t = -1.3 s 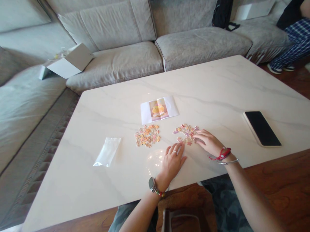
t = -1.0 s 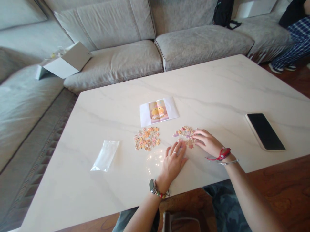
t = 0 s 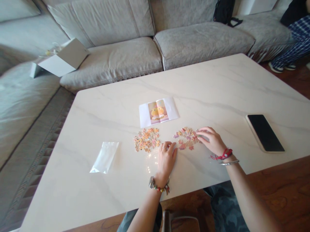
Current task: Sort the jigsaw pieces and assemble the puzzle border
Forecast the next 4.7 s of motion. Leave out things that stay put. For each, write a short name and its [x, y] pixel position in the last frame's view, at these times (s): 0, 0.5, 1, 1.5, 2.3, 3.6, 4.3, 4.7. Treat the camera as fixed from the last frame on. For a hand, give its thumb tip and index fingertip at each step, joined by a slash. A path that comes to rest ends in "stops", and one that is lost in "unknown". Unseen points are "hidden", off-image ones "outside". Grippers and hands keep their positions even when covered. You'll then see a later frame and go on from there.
right hand: [201, 136]/[197, 134] [203, 133]/[201, 134] [197, 134]/[196, 132] [200, 133]/[200, 133] [201, 136]/[200, 137] [199, 135]/[199, 137] [198, 136]/[200, 138] [198, 138]/[199, 141]

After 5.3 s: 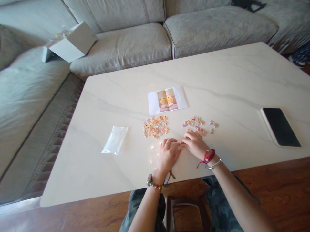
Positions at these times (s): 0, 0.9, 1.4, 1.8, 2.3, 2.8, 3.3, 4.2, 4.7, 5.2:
right hand: [183, 142]/[184, 145] [206, 126]/[203, 125] [204, 129]/[204, 129] [210, 127]/[208, 125] [216, 124]/[213, 123] [218, 125]/[214, 124] [199, 125]/[194, 119] [207, 121]/[207, 122] [206, 125]/[205, 123] [205, 125]/[203, 123]

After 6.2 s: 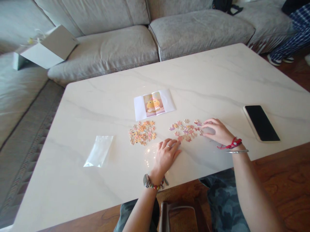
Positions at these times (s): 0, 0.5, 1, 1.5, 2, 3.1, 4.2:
left hand: [180, 151]/[180, 143] [178, 148]/[179, 140] [166, 144]/[168, 138] [160, 143]/[163, 138] [159, 142]/[163, 138] [158, 142]/[162, 137] [178, 139]/[177, 130]
right hand: [204, 133]/[202, 131] [198, 135]/[198, 136] [206, 128]/[205, 126] [207, 126]/[206, 127] [193, 130]/[190, 126] [205, 124]/[202, 122] [202, 127]/[202, 127]

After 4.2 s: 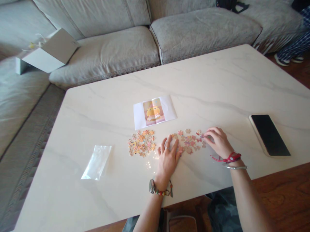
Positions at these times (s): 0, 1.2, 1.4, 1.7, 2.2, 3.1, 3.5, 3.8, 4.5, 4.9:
left hand: [179, 151]/[178, 141] [175, 150]/[175, 141] [178, 155]/[181, 148] [181, 158]/[185, 151] [174, 152]/[175, 147] [179, 155]/[181, 151] [178, 156]/[179, 152] [170, 161]/[171, 156] [173, 166]/[171, 160] [153, 164]/[152, 158]
right hand: [205, 138]/[205, 138] [211, 136]/[208, 137] [201, 144]/[199, 141] [191, 153]/[189, 150] [212, 149]/[211, 146] [204, 140]/[202, 138] [185, 147]/[183, 145] [179, 157]/[177, 156] [180, 160]/[177, 158] [165, 165]/[161, 163]

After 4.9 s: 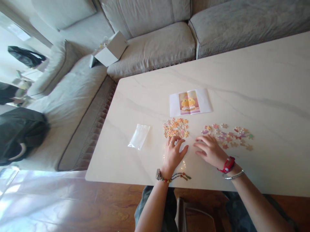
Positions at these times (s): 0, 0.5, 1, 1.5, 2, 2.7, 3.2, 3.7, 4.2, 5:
left hand: [186, 146]/[185, 141] [174, 148]/[173, 144] [172, 147]/[172, 144] [172, 147]/[172, 143] [173, 147]/[173, 143] [210, 147]/[209, 143] [214, 147]/[214, 143] [205, 154]/[205, 147] [206, 152]/[206, 149] [205, 150]/[206, 146]
right hand: [197, 150]/[193, 147] [185, 149]/[181, 147] [184, 150]/[180, 147] [184, 150]/[180, 147] [184, 150]/[181, 147] [216, 147]/[213, 142] [227, 149]/[224, 144] [235, 140]/[232, 136] [258, 136]/[255, 133] [260, 141]/[256, 140]

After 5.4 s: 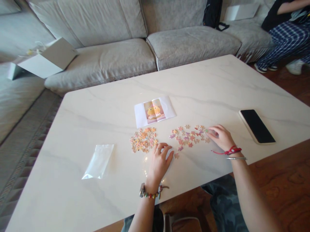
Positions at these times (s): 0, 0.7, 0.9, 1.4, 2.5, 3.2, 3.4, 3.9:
right hand: [208, 134]/[208, 130] [205, 133]/[205, 132] [207, 135]/[207, 134] [202, 135]/[199, 133] [189, 141]/[188, 139] [199, 132]/[197, 132] stops

